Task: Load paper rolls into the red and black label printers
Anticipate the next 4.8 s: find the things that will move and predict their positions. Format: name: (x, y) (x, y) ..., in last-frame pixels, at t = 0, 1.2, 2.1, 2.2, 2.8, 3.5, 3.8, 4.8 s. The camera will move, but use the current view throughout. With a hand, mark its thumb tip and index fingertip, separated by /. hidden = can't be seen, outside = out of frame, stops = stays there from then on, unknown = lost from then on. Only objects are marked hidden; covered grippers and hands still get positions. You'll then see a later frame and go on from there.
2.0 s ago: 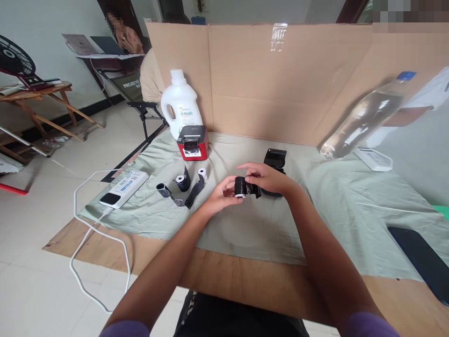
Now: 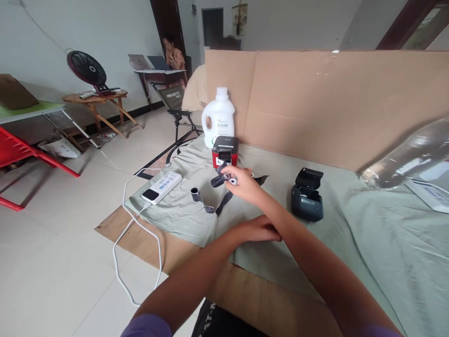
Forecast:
black label printer: (307, 198) (307, 198) (316, 202) (314, 203) (311, 202) (311, 202) (308, 201) (308, 205)
black paper roll with white core: (222, 173) (331, 187) (325, 190) (321, 191) (314, 194) (312, 194) (313, 194) hidden
left hand: (280, 238)/(283, 236) (329, 193)/(318, 191) (324, 226)/(299, 201) (322, 227)/(299, 202) (314, 225)/(298, 202) (313, 224)/(299, 202) (313, 225)/(308, 208) (309, 224)/(312, 215)
right hand: (228, 183)/(222, 177) (335, 201)/(325, 186) (328, 191)/(321, 189) (325, 192)/(318, 190) (317, 192)/(308, 189) (316, 192)/(308, 188) (321, 178)/(319, 172) (297, 200)/(311, 185)

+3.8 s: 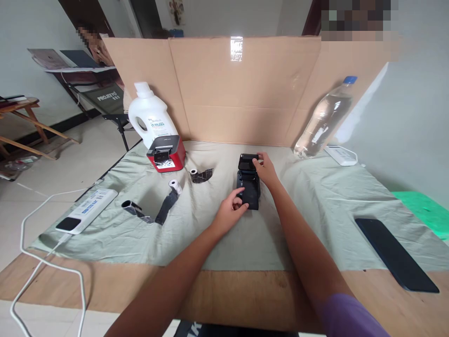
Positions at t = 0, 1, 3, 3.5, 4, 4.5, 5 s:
black label printer: (248, 183) (247, 186) (327, 174) stops
red label printer with black lid: (166, 154) (166, 154) (185, 140) (246, 179) stops
left hand: (248, 204)/(246, 190) (245, 204)/(249, 195) (166, 144)/(169, 141) (234, 188)/(232, 174) (233, 190)/(228, 174) (233, 191)/(229, 179) (232, 192)/(230, 180)
right hand: (255, 159)/(255, 154) (238, 184)/(251, 167) unknown

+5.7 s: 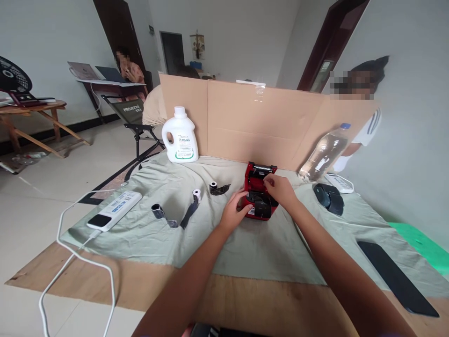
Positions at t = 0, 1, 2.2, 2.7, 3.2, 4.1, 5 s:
black paper roll with white core: (197, 195) (197, 195) (213, 187) (260, 185) (256, 193) hidden hidden
black paper roll with white core: (258, 194) (208, 176) (202, 187) stops
left hand: (249, 205)/(249, 194) (249, 205)/(248, 193) (249, 203)/(248, 194) (252, 209)/(253, 195) (256, 210)/(261, 201) (258, 210)/(265, 206) (254, 207)/(250, 189)
right hand: (266, 183)/(261, 181) (210, 175)/(206, 171) (217, 187)/(215, 183) (265, 186)/(261, 185) (261, 192)/(258, 189) (272, 192)/(271, 178) (276, 190)/(271, 182)

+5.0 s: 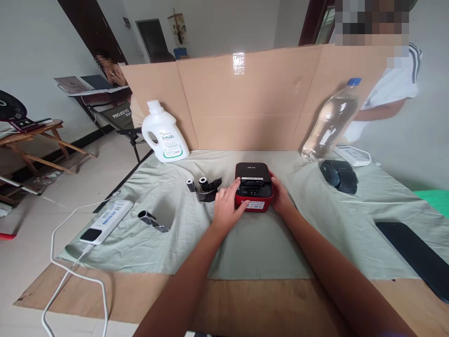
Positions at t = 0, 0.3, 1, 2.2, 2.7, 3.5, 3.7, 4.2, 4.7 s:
red label printer with black lid: (253, 187) (253, 187) (251, 187) (249, 187) (249, 188) (251, 189) (219, 169) (175, 165) (176, 165)
black paper roll with white core: (203, 183) (203, 183) (203, 183) (194, 185) (186, 202) (189, 204) stops
black paper roll with white core: (191, 185) (191, 185) (193, 179) (176, 217) stops
left hand: (246, 200)/(240, 180) (247, 199)/(240, 181) (197, 180)/(202, 171) (191, 188)/(193, 179) (184, 201)/(187, 193) (238, 191)/(240, 181) (199, 170)/(205, 165) (163, 165)/(166, 166) (181, 169)/(188, 155)
right hand: (270, 177)/(264, 168) (268, 180)/(265, 167) (268, 180)/(266, 168) (267, 180)/(266, 169) (267, 180)/(266, 169) (258, 209)/(267, 183) (224, 186)/(230, 158) (179, 174)/(181, 158) (229, 178)/(231, 165)

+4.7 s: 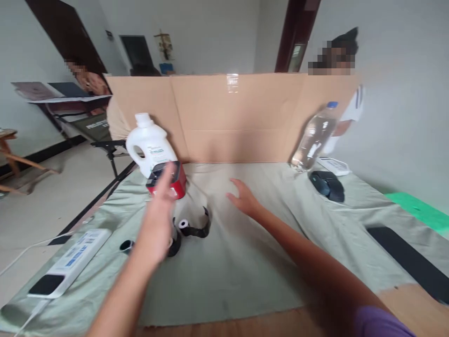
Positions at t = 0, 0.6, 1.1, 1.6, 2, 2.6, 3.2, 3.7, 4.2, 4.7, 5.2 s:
black label printer: (327, 185) (328, 182) (269, 200) (253, 213) (254, 212) (255, 218) (254, 221) (254, 219) (254, 217) (251, 213) (252, 212)
left hand: (184, 189)/(189, 172) (279, 296)/(287, 265) (283, 296)/(285, 264) (283, 296)/(285, 268) (278, 285)/(281, 276) (239, 218)/(242, 207) (234, 217)/(240, 211) (238, 215)/(242, 213) (246, 216)/(240, 209) stops
right hand: (228, 193)/(229, 179) (320, 188)/(342, 180) (263, 213)/(283, 188) (244, 223)/(264, 201) (247, 220)/(266, 201) (265, 209)/(267, 194) (262, 211)/(266, 196) (273, 208)/(269, 200) (267, 201)/(263, 195) (261, 195)/(256, 190) unknown

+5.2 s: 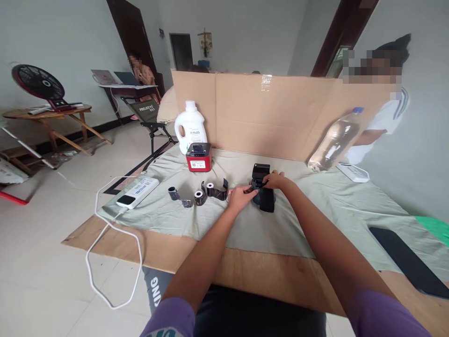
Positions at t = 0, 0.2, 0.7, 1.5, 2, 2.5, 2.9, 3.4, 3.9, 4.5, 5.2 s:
black label printer: (262, 189) (262, 189) (261, 191) (263, 187) (263, 187) (265, 189) (263, 187) (262, 189) (262, 194) (266, 189) (335, 183)
black paper roll with white core: (210, 189) (210, 189) (210, 189) (211, 187) (258, 169) (263, 182) (261, 184) hidden hidden hidden hidden
black paper roll with white core: (263, 178) (264, 175) (240, 154) (225, 171) stops
left hand: (258, 191)/(253, 186) (256, 189)/(254, 187) (251, 191)/(253, 188) (252, 195)/(251, 188) (255, 191)/(254, 181) (261, 197)/(265, 188) (257, 199)/(265, 191) (258, 199)/(266, 193) (258, 201)/(267, 196) (265, 199)/(260, 179) (335, 192)/(325, 174)

